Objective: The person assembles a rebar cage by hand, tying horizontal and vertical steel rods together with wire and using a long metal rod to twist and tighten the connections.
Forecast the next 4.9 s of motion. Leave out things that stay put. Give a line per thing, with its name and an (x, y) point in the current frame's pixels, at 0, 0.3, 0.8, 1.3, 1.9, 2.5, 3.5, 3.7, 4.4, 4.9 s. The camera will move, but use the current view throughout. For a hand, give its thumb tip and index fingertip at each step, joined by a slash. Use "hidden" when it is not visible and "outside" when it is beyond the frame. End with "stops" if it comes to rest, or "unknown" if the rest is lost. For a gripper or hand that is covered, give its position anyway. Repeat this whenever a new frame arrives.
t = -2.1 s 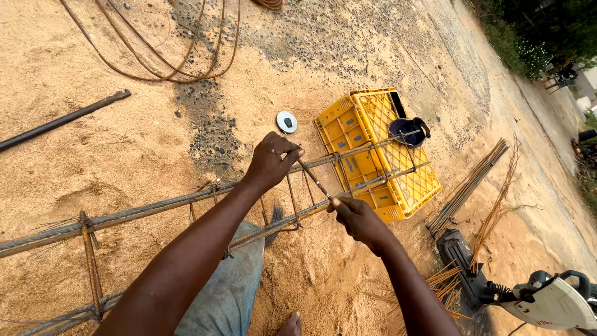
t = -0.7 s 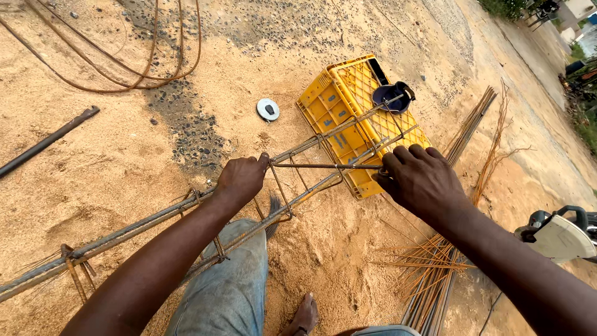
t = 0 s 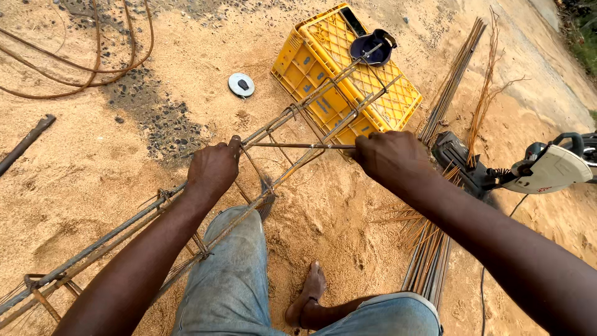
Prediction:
long hooked metal tying rod: (322, 147) (352, 127) (324, 248) (282, 266) (251, 220) hidden (367, 173) (360, 167) (401, 162) (382, 174)
left hand: (232, 151)/(232, 145) (234, 148)/(233, 142) (241, 145)/(227, 147) (259, 174)/(232, 148) (237, 171)/(220, 158) (275, 189)/(267, 172) (297, 210)/(293, 207) (294, 209)/(292, 208) (339, 193)/(331, 192) (353, 180)/(349, 178)
right hand: (347, 158)/(372, 157) (376, 146)/(394, 156) (335, 271)/(327, 285) (309, 303)/(298, 281) (265, 248)/(263, 224) unknown

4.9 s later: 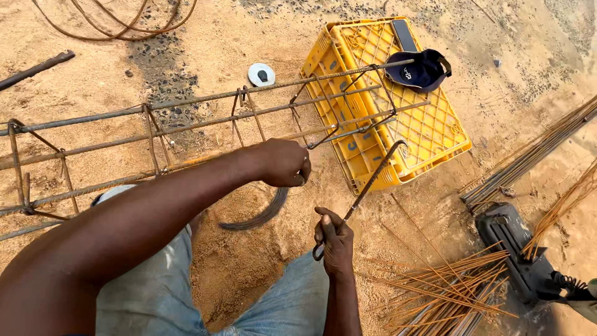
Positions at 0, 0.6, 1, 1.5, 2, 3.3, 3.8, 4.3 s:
long hooked metal tying rod: (360, 198) (348, 173) (325, 166) (360, 181) (360, 214) (386, 208) (352, 193) (292, 182)
thin piece of tie wire: hidden hidden hidden hidden hidden hidden (312, 187) (256, 174)
left hand: (304, 182)/(305, 181) (321, 165)/(311, 156) (314, 186)/(317, 172) (310, 186)/(307, 179) (275, 222)/(272, 220) (309, 208)/(307, 208) (311, 173)/(312, 171) (257, 139)/(220, 151)
right hand: (327, 214)/(319, 207) (319, 191)/(308, 189) (300, 197)/(295, 204) (335, 181)/(326, 180) (343, 215)/(337, 214) (362, 220)/(365, 213) (320, 208)/(313, 199) (263, 197)/(258, 191)

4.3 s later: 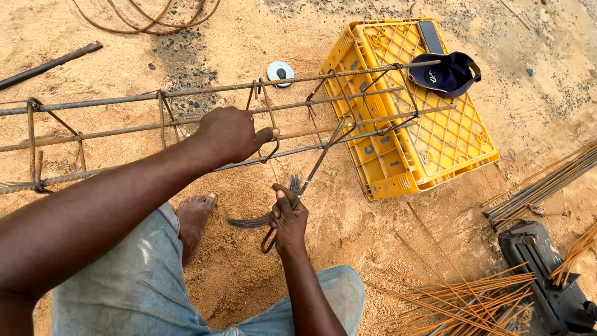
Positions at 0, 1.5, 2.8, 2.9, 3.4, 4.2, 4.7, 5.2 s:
long hooked metal tying rod: (308, 180) (280, 134) (361, 210) (348, 205) (320, 209) (383, 224) stops
thin piece of tie wire: (272, 169) (274, 156) (283, 147) (283, 149) (275, 157) (277, 141) stops
left hand: (276, 133)/(240, 143) (275, 151)/(261, 132) (252, 159)/(251, 151) (255, 162)/(255, 150) (251, 160)/(248, 152) (274, 207)/(274, 208) (281, 208)/(276, 208) (279, 201)/(277, 205)
right hand: (278, 193)/(273, 187) (281, 167)/(280, 169) (387, 219)/(393, 240) (370, 218)/(371, 245) (344, 234)/(342, 259) (364, 237)/(354, 256) (362, 238)/(351, 257) (366, 241)/(354, 260)

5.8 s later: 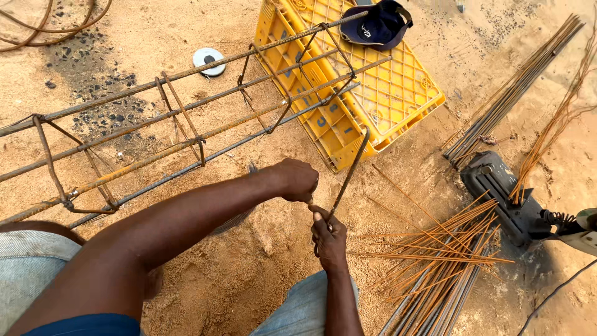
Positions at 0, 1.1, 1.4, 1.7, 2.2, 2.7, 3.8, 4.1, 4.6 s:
long hooked metal tying rod: (340, 194) (323, 121) (324, 116) (326, 111) (324, 91) (311, 73) (340, 181) (301, 203) (333, 222)
thin piece of tie wire: (310, 203) (289, 126) (286, 122) (286, 121) (287, 113) (285, 110) (283, 114) (281, 113) (286, 111)
left hand: (308, 199)/(301, 193) (296, 95)/(281, 102) (294, 93)/(274, 104) (290, 95)/(275, 97) (289, 109)/(275, 108) (281, 108)/(269, 108) (280, 102)/(269, 108) (281, 99)/(271, 105) (255, 211)/(247, 207)
right hand: (316, 213)/(310, 206) (287, 136)/(281, 131) (286, 135)/(281, 129) (288, 130)/(282, 126) (309, 86)/(289, 92) (289, 103)/(288, 119) (339, 212)/(340, 224) (300, 229)/(300, 242) (330, 230)/(317, 238)

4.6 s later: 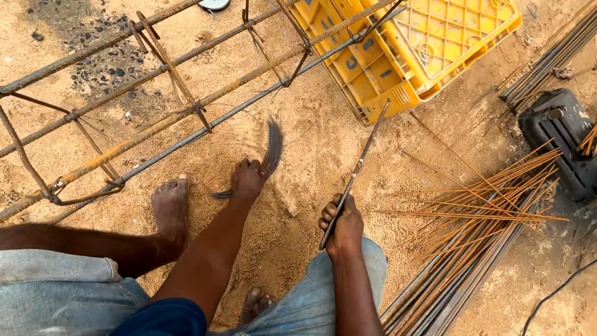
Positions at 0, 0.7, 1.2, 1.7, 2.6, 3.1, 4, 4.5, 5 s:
long hooked metal tying rod: (354, 175) (339, 170) (370, 148) outside (328, 16) (328, 16) (328, 16) outside (265, 76)
thin piece of tie wire: hidden hidden hidden (287, 119) (131, 61) (176, 42) (184, 59) (161, 39) (139, 33)
left hand: (267, 165)/(258, 159) (256, 167)/(253, 172) (259, 153)/(258, 152) (260, 133)/(264, 133) (57, 33)/(44, 54) (131, 24)/(134, 31) (143, 34)/(152, 52) (116, 25)/(117, 19) (99, 5)/(103, 5)
right hand: (352, 191)/(337, 200) (343, 194)/(326, 205) (357, 188)/(338, 195) (319, 71)/(322, 48) (140, 118)/(150, 107) outside (165, 78)/(178, 87) outside (228, 95)/(253, 99)

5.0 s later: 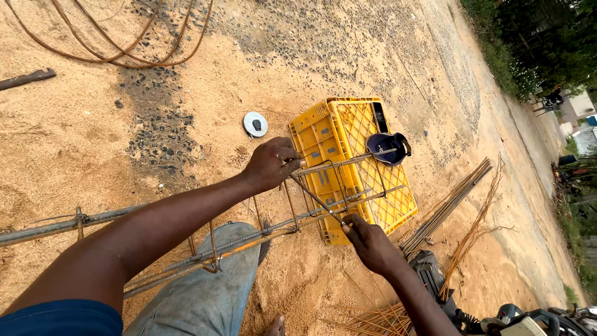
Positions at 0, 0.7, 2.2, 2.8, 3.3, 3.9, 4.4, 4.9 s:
long hooked metal tying rod: (327, 209) (367, 173) (341, 208) outside outside (466, 305) (473, 310) (424, 278)
thin piece of tie wire: (286, 170) (286, 175) (278, 182) (290, 166) stops
left hand: (302, 165)/(296, 162) (270, 185)/(279, 174) (267, 186)/(271, 176) (289, 251)/(285, 247) (266, 246)/(262, 247) (280, 240)/(276, 240) (294, 251)/(290, 252) (385, 251)/(381, 248)
right hand: (345, 226)/(349, 230) (405, 181)/(394, 164) (370, 228)/(378, 241) outside (474, 335)/outside (461, 322)/(434, 328) (430, 310)/(422, 327) (396, 286)/(389, 280)

